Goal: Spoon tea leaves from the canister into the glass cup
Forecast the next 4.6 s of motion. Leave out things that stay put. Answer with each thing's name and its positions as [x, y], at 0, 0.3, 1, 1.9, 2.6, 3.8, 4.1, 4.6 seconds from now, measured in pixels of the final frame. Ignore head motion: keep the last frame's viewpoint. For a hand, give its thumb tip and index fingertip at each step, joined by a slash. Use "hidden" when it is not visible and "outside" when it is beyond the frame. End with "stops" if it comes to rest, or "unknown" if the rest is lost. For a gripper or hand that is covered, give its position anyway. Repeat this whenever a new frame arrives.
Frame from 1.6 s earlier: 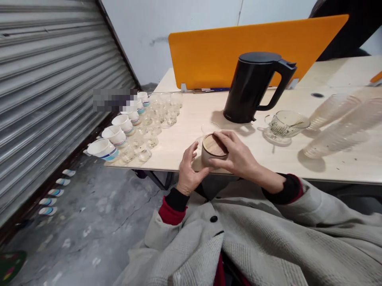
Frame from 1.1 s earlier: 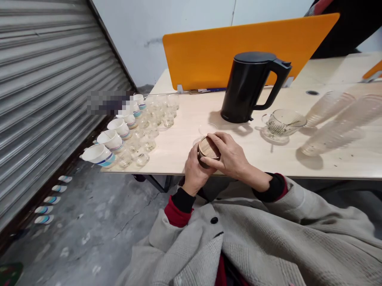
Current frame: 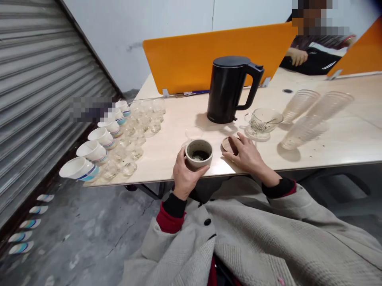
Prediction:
long golden spoon: hidden hidden [278, 120] [203, 150] [199, 149] [212, 125] [213, 126] [254, 114]

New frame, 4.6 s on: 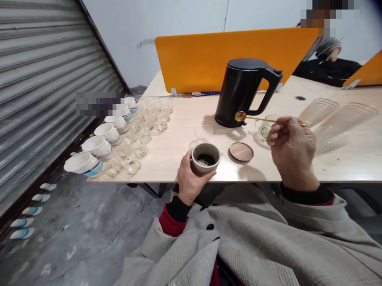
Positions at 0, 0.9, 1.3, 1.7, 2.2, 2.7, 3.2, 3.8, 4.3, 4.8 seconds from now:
beige ceramic tea canister: [205, 160] [209, 163] [210, 164] [203, 165] [202, 166] [201, 164] [226, 137] [198, 115] stops
round wooden lid: [241, 152] [241, 152] [235, 149] [213, 159] [203, 162] [202, 162] [233, 131] [196, 104] stops
long golden spoon: [269, 121] [291, 132] stops
left hand: [214, 171]/[193, 150] [217, 175]/[196, 153] [218, 177]/[198, 154] [219, 176]/[198, 154] [218, 175]/[197, 153] [218, 176]/[198, 153] [202, 168]/[195, 154] [198, 166]/[193, 155] stops
right hand: [289, 117]/[283, 121] [249, 151]/[254, 137] [228, 155]/[231, 141] [208, 170]/[205, 140] [194, 175]/[196, 149] [195, 174]/[194, 148] [221, 137]/[222, 112] [191, 111]/[194, 100] [188, 113]/[193, 104] [212, 109]/[206, 115]

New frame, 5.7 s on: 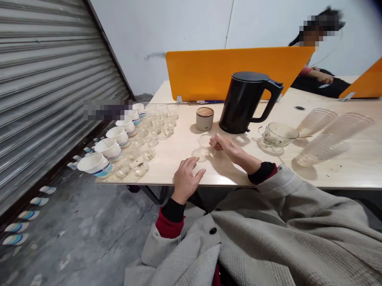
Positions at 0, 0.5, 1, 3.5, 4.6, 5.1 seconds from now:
black electric kettle: [242, 102] [242, 102] hidden [256, 157] [255, 154] [252, 158]
left hand: [202, 169]/[201, 160] [202, 169]/[201, 160] [202, 168]/[200, 160] [251, 171]/[241, 163] stops
right hand: [216, 134]/[212, 145] [266, 102]/[275, 97] unknown

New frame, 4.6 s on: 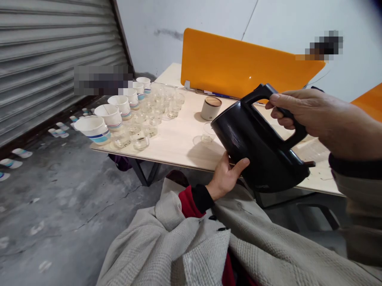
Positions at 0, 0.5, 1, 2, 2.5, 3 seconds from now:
black electric kettle: [258, 145] [258, 145] [262, 142] [252, 107] [250, 98] [254, 97]
left hand: [249, 158]/[241, 153] [251, 159]/[242, 153] [256, 160]/[243, 149] [201, 143]/[199, 137] [200, 143]/[199, 138] [196, 139]/[195, 130]

